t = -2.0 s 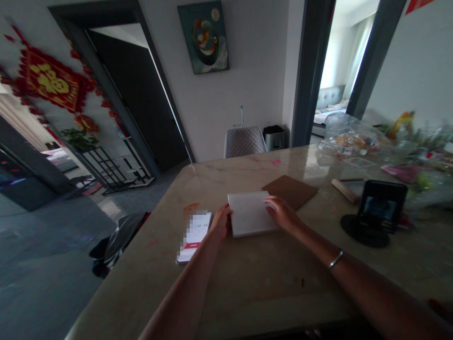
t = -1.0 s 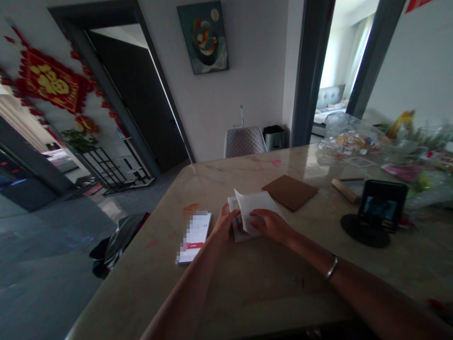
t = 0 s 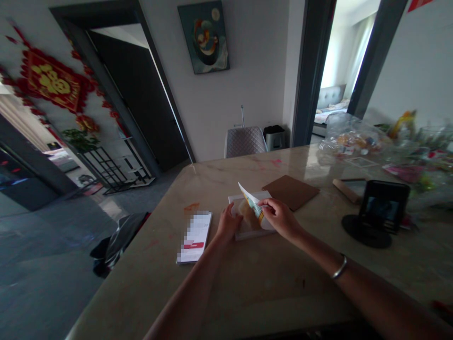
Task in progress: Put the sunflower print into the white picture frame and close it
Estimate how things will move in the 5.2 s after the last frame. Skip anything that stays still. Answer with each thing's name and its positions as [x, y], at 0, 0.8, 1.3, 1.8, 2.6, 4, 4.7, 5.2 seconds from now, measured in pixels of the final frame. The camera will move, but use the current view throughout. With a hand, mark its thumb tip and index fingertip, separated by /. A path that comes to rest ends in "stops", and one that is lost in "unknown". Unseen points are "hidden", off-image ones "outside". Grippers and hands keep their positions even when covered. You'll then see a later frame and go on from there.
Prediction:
sunflower print: [253, 202] [257, 188] [258, 196] [257, 200] [258, 213] stops
left hand: [242, 216]/[235, 203] [242, 205]/[241, 200] [241, 213]/[242, 203] [240, 213]/[242, 212] [242, 232]/[245, 232] [240, 225]/[244, 216] [239, 221]/[234, 208] [241, 222]/[237, 212]
right hand: [264, 208]/[257, 207] [277, 192]/[275, 189] [277, 199]/[273, 196] [276, 203]/[276, 209] [281, 212]/[278, 212] [277, 216]/[273, 212] [288, 200]/[292, 194] [287, 204]/[289, 198]

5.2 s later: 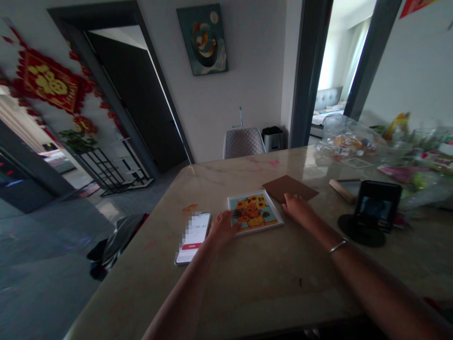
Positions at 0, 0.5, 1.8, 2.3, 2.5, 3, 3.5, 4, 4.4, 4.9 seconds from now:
brown backing board: [290, 191] [288, 184] [254, 212] stops
left hand: [239, 223]/[235, 213] [239, 223]/[234, 214] [231, 216]/[231, 207] [230, 218]/[235, 211] stops
right hand: [284, 204]/[287, 198] [295, 187]/[291, 186] [280, 212]/[273, 213] [282, 210]/[273, 210] [278, 211]/[273, 212] [280, 208]/[273, 209] [277, 209]/[273, 211] [275, 210]/[273, 209] [276, 206]/[275, 209] [276, 211]/[278, 211]

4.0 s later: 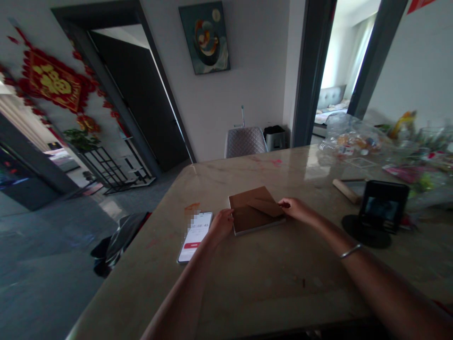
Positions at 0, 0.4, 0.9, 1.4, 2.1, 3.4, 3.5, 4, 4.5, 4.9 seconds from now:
left hand: [230, 218]/[235, 210] [230, 218]/[235, 209] [230, 219]/[235, 210] [230, 218]/[236, 209] [238, 216]/[239, 209] [250, 227]/[241, 206] [250, 226]/[241, 207] [249, 221]/[241, 206] [241, 206]/[232, 187] [237, 206]/[226, 183]
right hand: [278, 209]/[275, 209] [279, 206]/[278, 208] [279, 211]/[281, 211] [279, 208]/[271, 206] [279, 206]/[272, 206] [262, 202]/[262, 196] [263, 202]/[262, 197] [258, 199]/[255, 198] [273, 195]/[274, 177] [278, 194]/[274, 173]

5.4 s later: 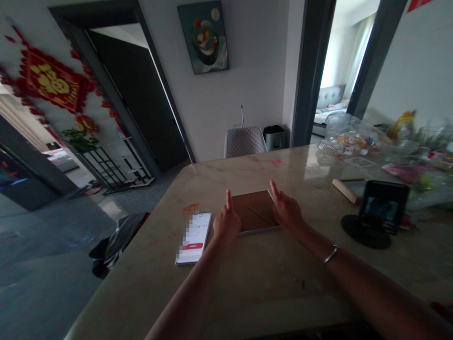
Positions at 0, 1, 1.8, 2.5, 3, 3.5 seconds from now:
white picture frame: [255, 212] [242, 192] [261, 212] stops
left hand: [234, 216]/[226, 192] [250, 212]/[242, 192] [249, 219]/[244, 210] [233, 195]/[240, 221] [231, 197]/[236, 221] unknown
right hand: [278, 202]/[271, 182] [253, 209]/[245, 205] [271, 206]/[269, 197] [277, 186]/[278, 210] unknown

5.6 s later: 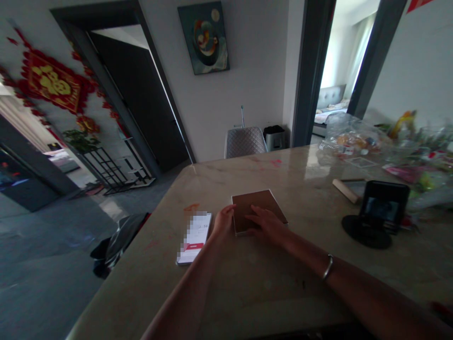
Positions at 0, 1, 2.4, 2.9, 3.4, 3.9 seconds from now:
left hand: [236, 209]/[239, 205] [242, 210]/[247, 208] [247, 217]/[252, 206] [244, 211]/[248, 208] [243, 219]/[248, 212] [241, 211]/[246, 209]
right hand: [250, 230]/[245, 216] [266, 209]/[265, 207] [267, 205]/[268, 205] [269, 205]/[269, 206] [267, 207]/[266, 206] [265, 208]/[264, 209]

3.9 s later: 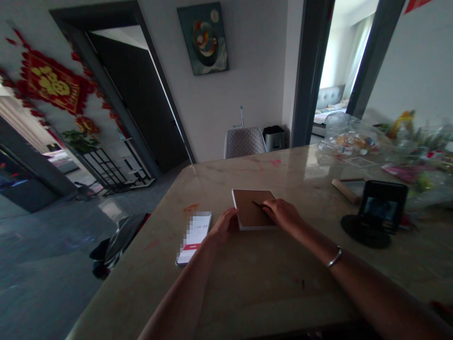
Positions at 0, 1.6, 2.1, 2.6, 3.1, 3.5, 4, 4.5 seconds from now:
sunflower print: hidden [252, 217] [252, 217] [253, 214] [255, 213] [255, 213] [254, 211] [254, 207]
brown backing board: [256, 208] [256, 200] [294, 197] [305, 199] stops
right hand: [265, 208]/[264, 209] [267, 202]/[266, 200] [298, 195]/[296, 194] [272, 208]/[269, 206] [268, 213]/[273, 209] [269, 210]/[272, 208] [265, 209]/[268, 210] [266, 203]/[263, 202]

